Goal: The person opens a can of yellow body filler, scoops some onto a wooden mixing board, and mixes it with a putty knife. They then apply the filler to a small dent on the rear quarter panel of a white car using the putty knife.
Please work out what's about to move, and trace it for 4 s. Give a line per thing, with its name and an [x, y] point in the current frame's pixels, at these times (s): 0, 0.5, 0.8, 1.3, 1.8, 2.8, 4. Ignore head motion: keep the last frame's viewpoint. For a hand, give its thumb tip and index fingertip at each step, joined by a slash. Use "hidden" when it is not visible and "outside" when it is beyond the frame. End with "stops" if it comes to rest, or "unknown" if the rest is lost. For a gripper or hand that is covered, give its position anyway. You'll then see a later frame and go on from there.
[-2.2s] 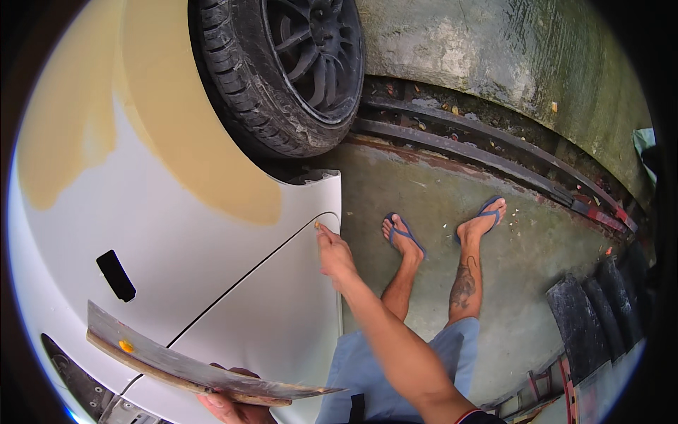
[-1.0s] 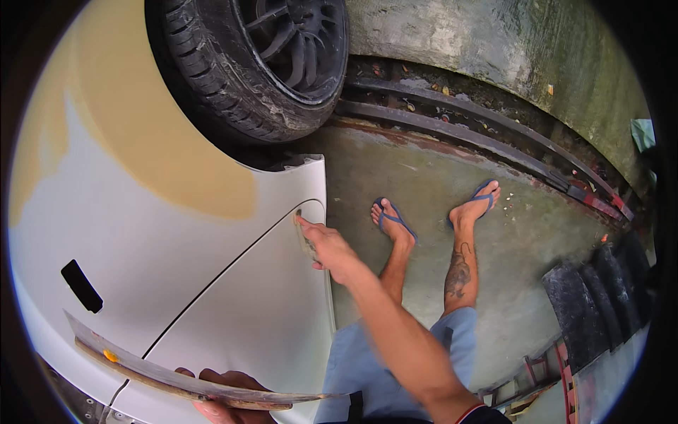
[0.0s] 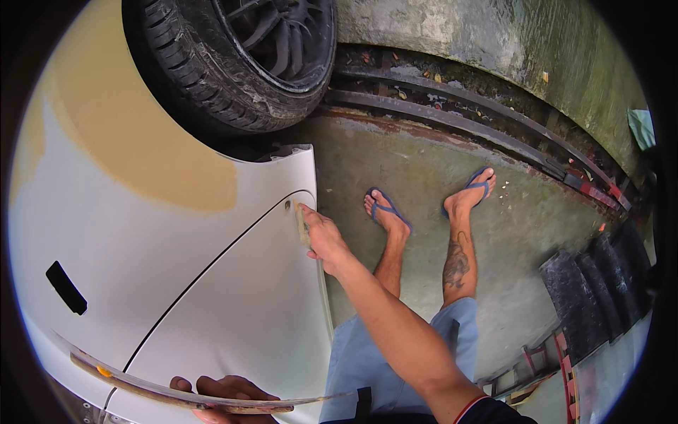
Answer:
wide metal mixing board with wooden handle: [182, 395] [186, 389] [186, 395] [405, 233] [447, 200] [404, 151] [320, 339]
small putty knife with yellow filler: [303, 226] [295, 232] [312, 235] [508, 258] [529, 265] [445, 176] [302, 209]
left hand: [208, 415]/[194, 381] [213, 402]/[193, 379] [215, 420]/[197, 386] [372, 252]/[382, 226] [415, 224]/[441, 206] [394, 169]/[396, 153] [339, 346]/[320, 343]
right hand: [305, 211]/[299, 207] [299, 221]/[291, 216] [315, 225]/[305, 223] [507, 226]/[500, 215] [540, 285]/[550, 278] [461, 187]/[451, 171] [316, 196]/[295, 217]

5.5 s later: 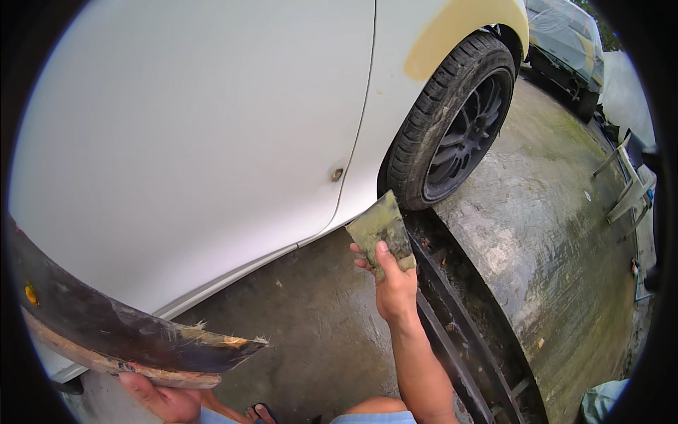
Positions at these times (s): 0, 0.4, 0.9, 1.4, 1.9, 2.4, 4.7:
wide metal mixing board with wooden handle: [117, 334] [123, 321] [114, 317] [116, 309] [114, 311] [109, 314] [180, 295]
small putty knife with yellow filler: [381, 235] [371, 218] [387, 192] [384, 195] [384, 207] [386, 195] [442, 274]
left hand: [117, 376]/[117, 329] [128, 371]/[127, 321] [119, 366]/[119, 316] [120, 362]/[122, 314] [119, 364]/[123, 314] [114, 367]/[116, 318] [230, 354]/[178, 295]
right hand: [375, 239]/[373, 221] [376, 222]/[381, 214] [390, 199]/[397, 192] [394, 195]/[397, 188] [387, 213]/[390, 206] [390, 192]/[392, 183] [461, 303]/[461, 262]

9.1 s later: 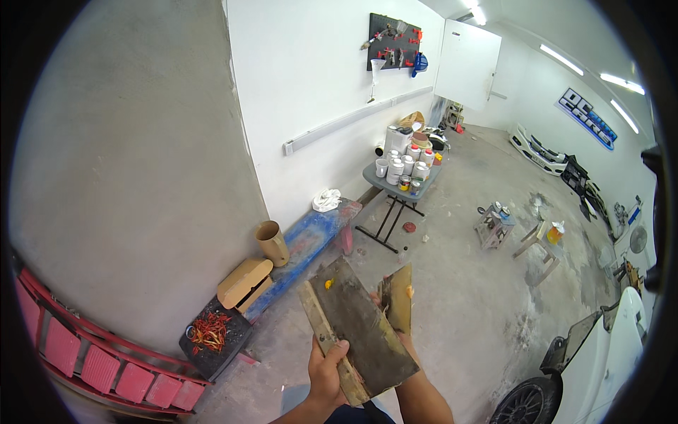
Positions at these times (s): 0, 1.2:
wide metal mixing board with wooden handle: [355, 331] [450, 142]
small putty knife with yellow filler: [397, 298] [479, 152]
left hand: [343, 345]/[338, 323] [450, 146]/[440, 141]
right hand: [400, 294]/[386, 278] [489, 160]/[488, 152]

